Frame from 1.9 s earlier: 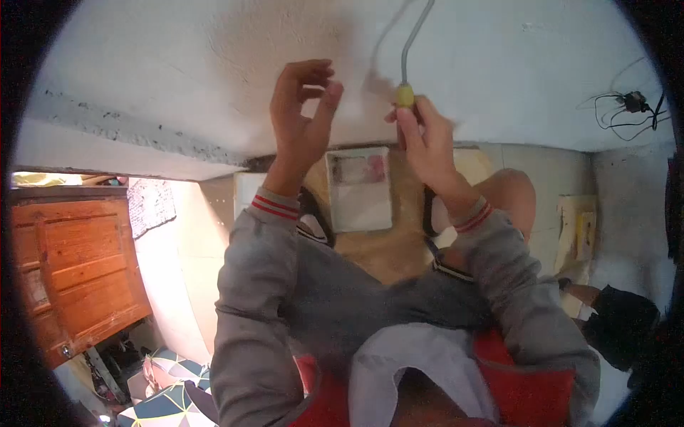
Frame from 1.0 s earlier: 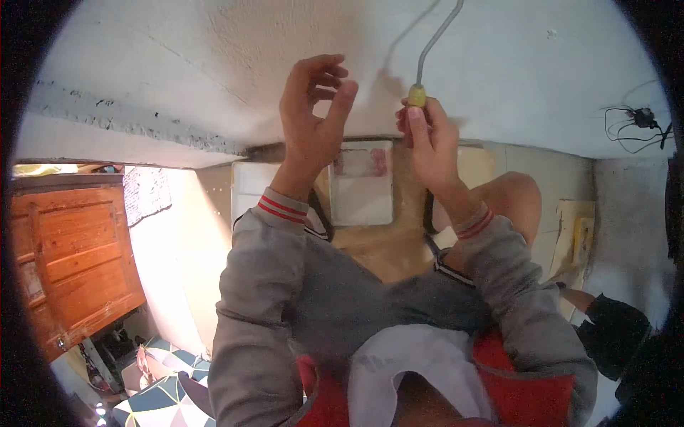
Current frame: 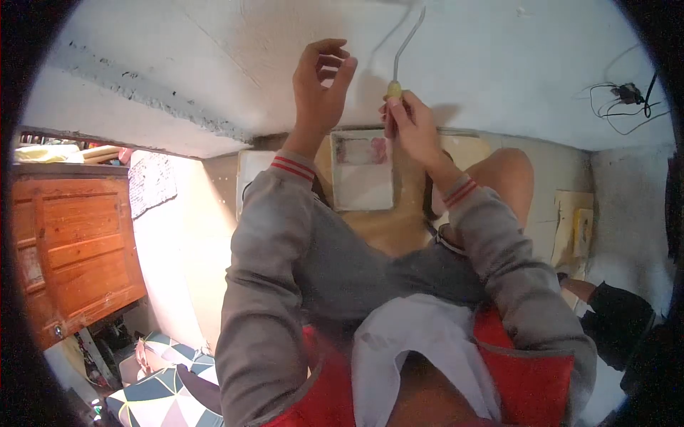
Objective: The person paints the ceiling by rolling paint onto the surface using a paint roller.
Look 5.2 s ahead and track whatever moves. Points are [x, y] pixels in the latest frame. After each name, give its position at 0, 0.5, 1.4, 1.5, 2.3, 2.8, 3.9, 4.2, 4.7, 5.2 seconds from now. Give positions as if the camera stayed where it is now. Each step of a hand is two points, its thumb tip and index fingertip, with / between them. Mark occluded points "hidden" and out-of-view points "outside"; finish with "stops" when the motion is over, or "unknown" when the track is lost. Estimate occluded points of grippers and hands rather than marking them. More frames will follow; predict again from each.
paint roller with yellow and red handle: [394, 85] [396, 106] [394, 59] [390, 83] [400, 74] [403, 79] [392, 91] [396, 127] [386, 80] [408, 56]
left hand: [351, 58]/[342, 43] [352, 65]/[344, 49] [358, 62]/[350, 47] [359, 62]/[351, 47] [356, 60]/[348, 44] [355, 66]/[347, 50] [357, 71]/[349, 55] unknown
right hand: [389, 100]/[384, 104] [396, 108]/[391, 112] [393, 69]/[387, 74] [388, 90]/[386, 94] [396, 84]/[392, 89] [400, 88]/[394, 94] [391, 98]/[383, 105] [394, 128]/[390, 138] [384, 86]/[375, 98] [407, 66]/[394, 75]

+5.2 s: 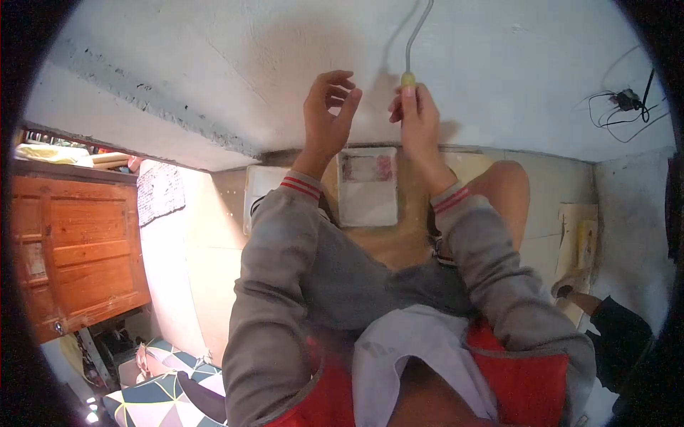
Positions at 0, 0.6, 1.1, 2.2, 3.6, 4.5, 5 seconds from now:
paint roller with yellow and red handle: [408, 77] [392, 131] [403, 86] [397, 78] [419, 74] [402, 107] [422, 73]
right hand: [407, 86]/[396, 96] [389, 135]/[383, 143] [403, 97]/[391, 105] [398, 90]/[385, 97] [417, 82]/[403, 90] [401, 110]/[393, 118] [421, 81]/[406, 94]

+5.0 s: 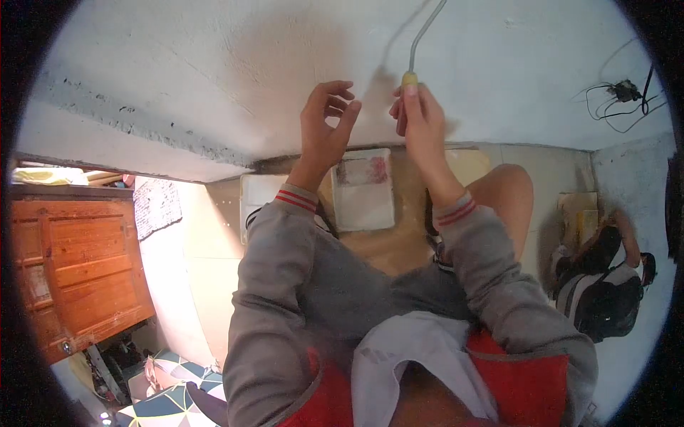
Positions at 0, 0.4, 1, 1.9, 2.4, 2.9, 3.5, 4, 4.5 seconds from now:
paint roller with yellow and red handle: [409, 77] [398, 139] [391, 95] [382, 138] [384, 93] [387, 150] [375, 100] [380, 116] [387, 147]
right hand: [409, 85]/[394, 99] [396, 140]/[394, 143] [390, 101]/[384, 106] [381, 140]/[377, 151] [383, 99]/[380, 115] [381, 155]/[379, 166] [378, 105]/[369, 119] [388, 116]/[371, 134] [385, 151]/[381, 162]

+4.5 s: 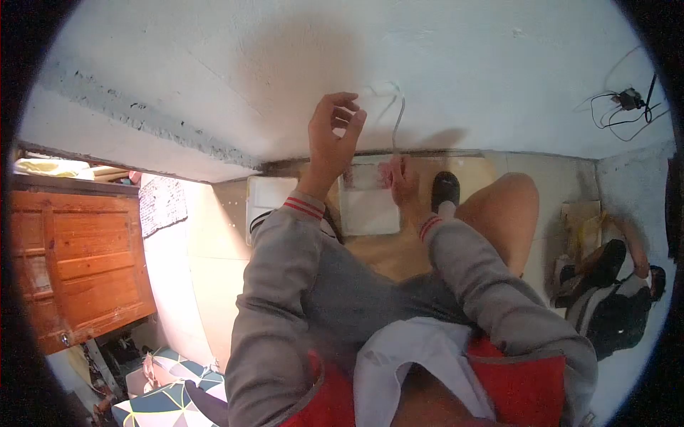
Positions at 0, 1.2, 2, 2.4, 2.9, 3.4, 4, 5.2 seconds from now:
paint roller with yellow and red handle: [395, 153] [395, 153] [416, 94] [407, 124] [407, 109] [408, 100] [404, 114] [399, 99]
right hand: [393, 157]/[389, 167] [393, 159]/[389, 164] [406, 106]/[402, 116] [400, 131]/[401, 137] [401, 116]/[397, 125] [402, 108]/[399, 117] [389, 119]/[398, 127] [384, 105]/[393, 114]

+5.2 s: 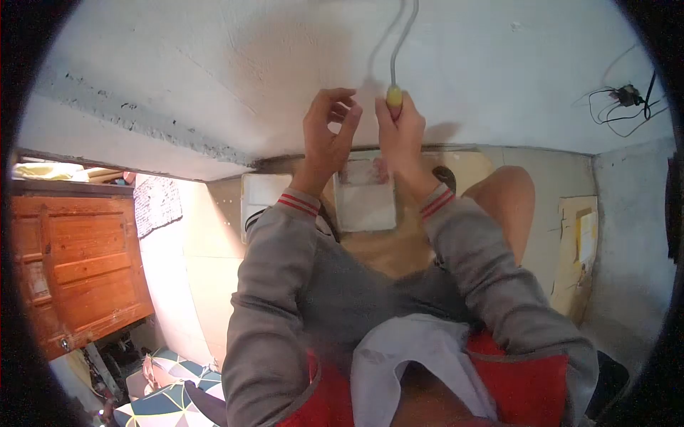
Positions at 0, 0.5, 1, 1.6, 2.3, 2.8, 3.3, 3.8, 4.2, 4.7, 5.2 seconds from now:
paint roller with yellow and red handle: [394, 93] [394, 118] [393, 120] [391, 117] [396, 50] [397, 115] [398, 78] [398, 91] [398, 118] [396, 55] [398, 142]
left hand: [357, 108]/[352, 94] [351, 105]/[347, 91] [346, 106]/[342, 92] [347, 107]/[342, 93] [347, 105]/[342, 91] [347, 104]/[342, 90] [350, 105]/[346, 90] [347, 106]/[341, 92] stops
right hand: [379, 100]/[388, 109] [381, 124]/[389, 132] [384, 125]/[388, 135] [379, 121]/[386, 131] [374, 57]/[381, 71] [383, 116]/[388, 131] [382, 82]/[389, 96] [381, 93]/[387, 107] [385, 121]/[389, 134] [374, 56]/[384, 75] [387, 145]/[391, 158]

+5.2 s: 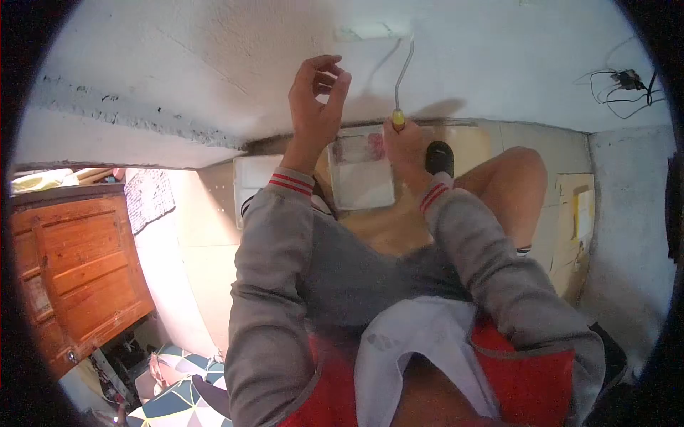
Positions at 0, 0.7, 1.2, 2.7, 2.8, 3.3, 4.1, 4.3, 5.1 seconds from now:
paint roller with yellow and red handle: [398, 115] [408, 50] [396, 126] [402, 55] [403, 37] [400, 44] [395, 46] [390, 56] [394, 122]
left hand: [344, 75]/[337, 59] [343, 81]/[336, 67] [343, 81]/[336, 69] [335, 84]/[328, 71] stops
right hand: [386, 119]/[391, 133] [389, 53]/[394, 70] [384, 135]/[388, 149] [383, 59]/[390, 77] [381, 41]/[388, 61] [380, 47]/[386, 64] [378, 49]/[385, 62] [372, 57]/[380, 70] [382, 125]/[385, 138]

